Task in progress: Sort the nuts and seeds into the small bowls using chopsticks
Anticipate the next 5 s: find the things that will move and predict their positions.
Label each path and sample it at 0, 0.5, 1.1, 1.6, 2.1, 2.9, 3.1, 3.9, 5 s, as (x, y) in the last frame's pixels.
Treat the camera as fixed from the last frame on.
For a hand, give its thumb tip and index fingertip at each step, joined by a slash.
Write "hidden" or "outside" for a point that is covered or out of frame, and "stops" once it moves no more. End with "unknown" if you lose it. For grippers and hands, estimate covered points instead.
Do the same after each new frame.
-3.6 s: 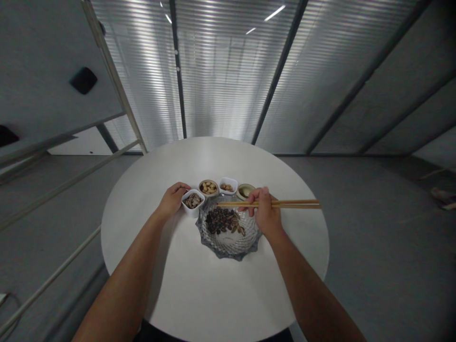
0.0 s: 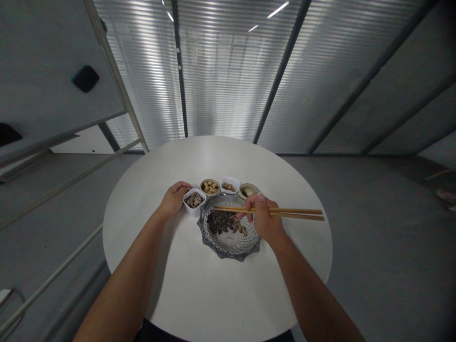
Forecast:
pair of long wooden chopsticks: (269, 212) (316, 204) (287, 206) (280, 202) (253, 212) (289, 208) (286, 208) (261, 211) (295, 206)
right hand: (258, 195)/(247, 210) (317, 184)/(293, 196) (273, 191)/(267, 210) (274, 185)/(262, 205) (246, 194)/(235, 206) (273, 192)/(268, 212) (265, 194)/(265, 213) (256, 192)/(241, 206) (276, 194)/(280, 213)

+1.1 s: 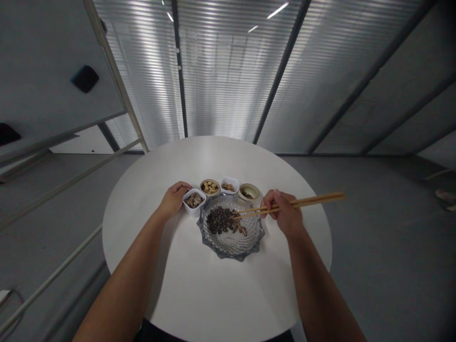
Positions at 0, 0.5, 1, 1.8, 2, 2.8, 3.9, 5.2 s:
pair of long wooden chopsticks: (289, 205) (281, 202) (255, 211) (291, 207) (288, 208) (263, 211) (297, 206) (276, 203)
right hand: (275, 190)/(269, 209) (275, 184)/(263, 204) (248, 193)/(237, 206) (274, 192)/(269, 212) (266, 194)/(267, 212) (258, 191)/(243, 205) (278, 193)/(282, 213) (280, 183)/(264, 203)

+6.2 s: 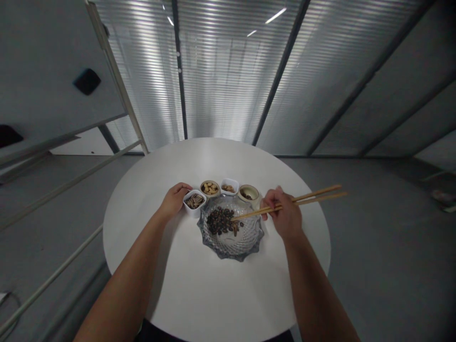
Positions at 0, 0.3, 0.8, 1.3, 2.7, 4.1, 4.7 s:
pair of long wooden chopsticks: (287, 205) (286, 206) (280, 204) (268, 206) (278, 210) (272, 202) (285, 206)
right hand: (277, 187)/(273, 209) (275, 189)/(271, 214) (267, 188)/(266, 210) (269, 186)/(253, 205) (264, 196)/(264, 218) (271, 186)/(263, 200) (274, 191)/(273, 210)

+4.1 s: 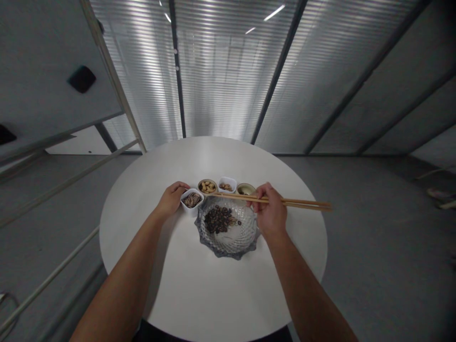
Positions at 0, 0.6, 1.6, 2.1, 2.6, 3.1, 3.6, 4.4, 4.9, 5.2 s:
pair of long wooden chopsticks: (268, 200) (281, 204) (262, 194) (256, 198) (281, 203) (276, 202) (283, 203) (277, 206) (275, 203) (277, 200)
right hand: (267, 184)/(259, 199) (269, 189)/(268, 209) (277, 177)/(257, 194) (258, 179)/(244, 197) (271, 188)/(270, 209) (263, 186)/(262, 205) (267, 195)/(273, 209) (261, 196)/(264, 210) (263, 186)/(261, 206) (271, 182)/(263, 202)

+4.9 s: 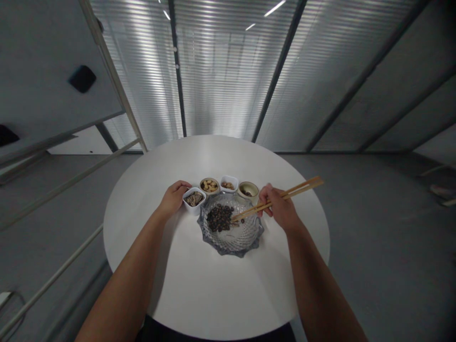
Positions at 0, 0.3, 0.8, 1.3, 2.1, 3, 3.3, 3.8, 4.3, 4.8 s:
pair of long wooden chopsticks: (278, 200) (280, 198) (259, 195) (274, 198) (277, 199) (285, 196) (295, 198) (287, 199) (281, 199) (276, 195)
left hand: (190, 187)/(192, 188) (189, 187)/(191, 188) (188, 187)/(190, 187) (189, 187)/(191, 187) (189, 186)/(191, 187) (190, 186)/(192, 187) (189, 186)/(191, 185) (186, 182)/(188, 180) stops
right hand: (267, 184)/(264, 204) (274, 180)/(266, 200) (264, 177)/(247, 192) (267, 182)/(263, 200) (266, 182)/(265, 203) (277, 180)/(272, 198) (277, 186)/(281, 205) (269, 188)/(270, 205) (268, 187)/(264, 203) (270, 180)/(263, 198)

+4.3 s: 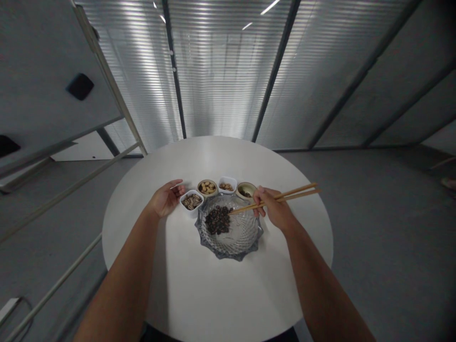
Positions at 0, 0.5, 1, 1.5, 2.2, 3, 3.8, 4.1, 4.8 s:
pair of long wooden chopsticks: (274, 200) (269, 197) (269, 196) (272, 197) (269, 195) (273, 198) (271, 200) (268, 201) (295, 195)
left hand: (178, 183)/(181, 182) (179, 184)/(182, 182) (178, 184)/(181, 182) (165, 177)/(178, 178) (181, 183)/(184, 179) stops
right hand: (259, 188)/(257, 205) (261, 181)/(256, 200) (261, 181)/(256, 199) (264, 181)/(259, 198) (263, 180)/(258, 197) (268, 182)/(258, 199) (262, 184)/(254, 201) (257, 186)/(250, 202) (290, 176)/(274, 194)

